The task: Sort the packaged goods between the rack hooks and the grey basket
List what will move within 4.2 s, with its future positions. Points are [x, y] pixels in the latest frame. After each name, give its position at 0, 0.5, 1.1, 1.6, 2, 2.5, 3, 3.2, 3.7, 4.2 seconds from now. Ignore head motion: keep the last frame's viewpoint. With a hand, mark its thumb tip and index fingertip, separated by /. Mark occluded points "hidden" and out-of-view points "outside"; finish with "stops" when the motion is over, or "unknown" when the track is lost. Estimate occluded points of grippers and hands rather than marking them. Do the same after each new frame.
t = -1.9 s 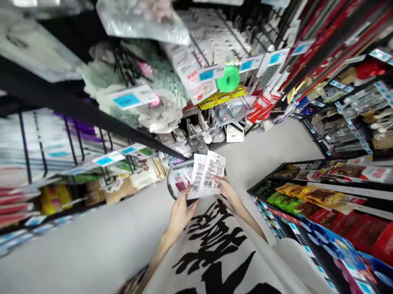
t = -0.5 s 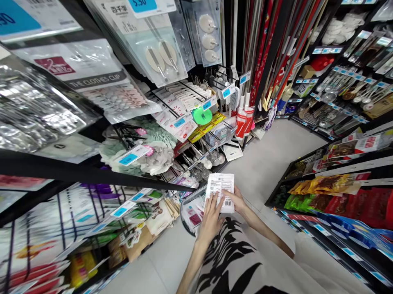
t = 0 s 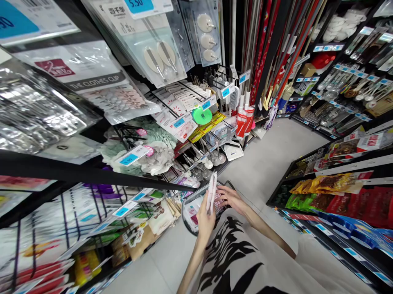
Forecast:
white packet with red print: [213, 193] [216, 197] [221, 191] [245, 183] [260, 190] [210, 196] [223, 208] [226, 213] [223, 216] [221, 213]
white packet with red print: [209, 194] [202, 199] [197, 198] [198, 197] [200, 196] [196, 191] [213, 211] [214, 213] [210, 216] [208, 210]
left hand: [213, 204]/[208, 191] [203, 206]/[198, 200] [189, 207]/[192, 198] [188, 209]/[191, 200] [190, 206]/[193, 197] [201, 207]/[199, 196] [220, 221]/[218, 208] [221, 226]/[220, 211] [217, 222]/[216, 211] [210, 217]/[212, 207]
right hand: [224, 194]/[217, 188] [218, 199]/[216, 196] [225, 193]/[223, 188] [239, 182]/[233, 181] [249, 179]/[240, 179] [215, 196]/[218, 190] [226, 198]/[227, 197] [223, 198]/[222, 199] [218, 197]/[217, 197] [218, 191]/[217, 192]

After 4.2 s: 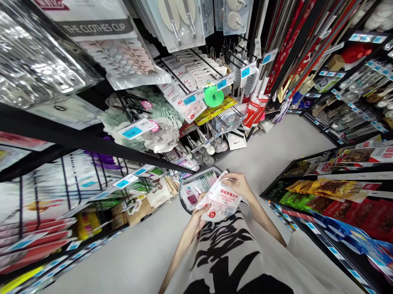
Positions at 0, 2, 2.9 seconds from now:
white packet with red print: [222, 202] [216, 178] [217, 190]
left hand: [211, 203]/[213, 194] [213, 180]/[214, 176] [205, 179]/[205, 178]
right hand: [222, 180]/[221, 180] [222, 180]/[225, 173] unknown

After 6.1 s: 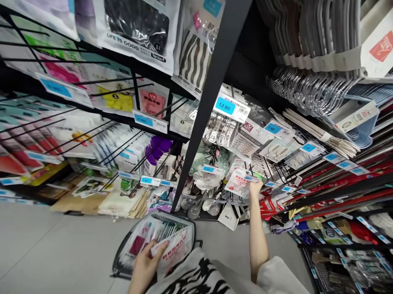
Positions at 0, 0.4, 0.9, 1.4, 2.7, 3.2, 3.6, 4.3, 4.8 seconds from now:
white packet with red print: [172, 252] [167, 252] [159, 252] [170, 247] [172, 231] [165, 227] [168, 226] stops
right hand: [249, 176]/[249, 175] [247, 162]/[246, 164] [246, 174]/[254, 172] [183, 240]/[175, 248] [191, 227]/[181, 227] [189, 225]/[188, 228] [186, 233]/[189, 225] stops

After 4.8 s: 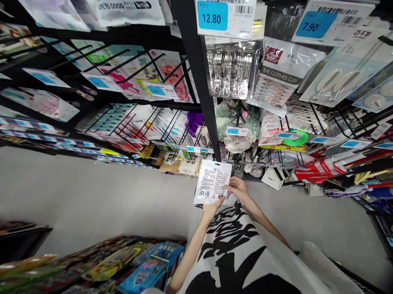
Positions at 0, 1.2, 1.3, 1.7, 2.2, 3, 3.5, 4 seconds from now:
white packet with red print: [212, 183] [218, 189] [220, 199] [226, 190] [240, 179] [274, 138] [274, 136] [271, 131]
left hand: [224, 196]/[219, 186] [206, 188]/[210, 184] [217, 194]/[221, 195] [230, 202]/[231, 207] [229, 194]/[232, 195] [221, 194]/[223, 191] [219, 194]/[221, 191] [212, 194]/[214, 191]
right hand: [224, 188]/[227, 183] [231, 185]/[228, 182] [231, 185]/[229, 174] [233, 175]/[232, 176] [253, 166]/[253, 165] [288, 138]/[287, 136] [286, 126]/[285, 125] [281, 122]/[289, 119]

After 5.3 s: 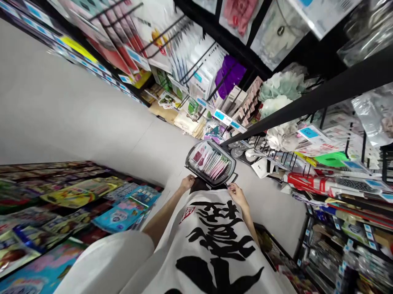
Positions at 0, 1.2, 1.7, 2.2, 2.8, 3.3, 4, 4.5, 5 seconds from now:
pink rubber gloves pack with green header: hidden hidden hidden [221, 171] [221, 172] [224, 171] [208, 195] [221, 205] [206, 190]
pink rubber gloves pack with green header: hidden hidden hidden hidden [222, 175] [228, 176] [229, 193] [246, 193] [244, 194]
right hand: [229, 189]/[228, 185] [237, 189]/[235, 185] [229, 178]/[228, 172] [221, 167]/[224, 166] [221, 170]/[223, 169] [227, 173]/[229, 170] [224, 194]/[229, 183] [235, 197]/[239, 186] [250, 198]/[253, 187]

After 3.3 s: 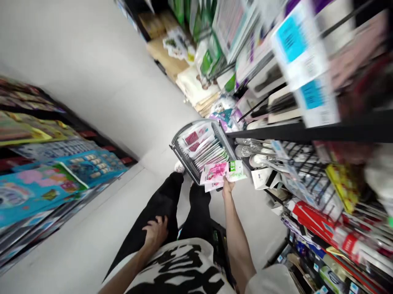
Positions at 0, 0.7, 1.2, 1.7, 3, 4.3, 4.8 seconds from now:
pink rubber gloves pack with green header: [221, 172] [175, 255] outside outside outside hidden hidden
pink rubber gloves pack with green header: [223, 181] [226, 253] outside outside outside outside hidden
left hand: [167, 228]/[165, 217] [117, 238]/[158, 205] outside outside/[146, 261] outside/[73, 271] unknown
right hand: [223, 176]/[227, 173] [217, 266]/[233, 225] outside/[263, 261] outside/[293, 272] outside unknown

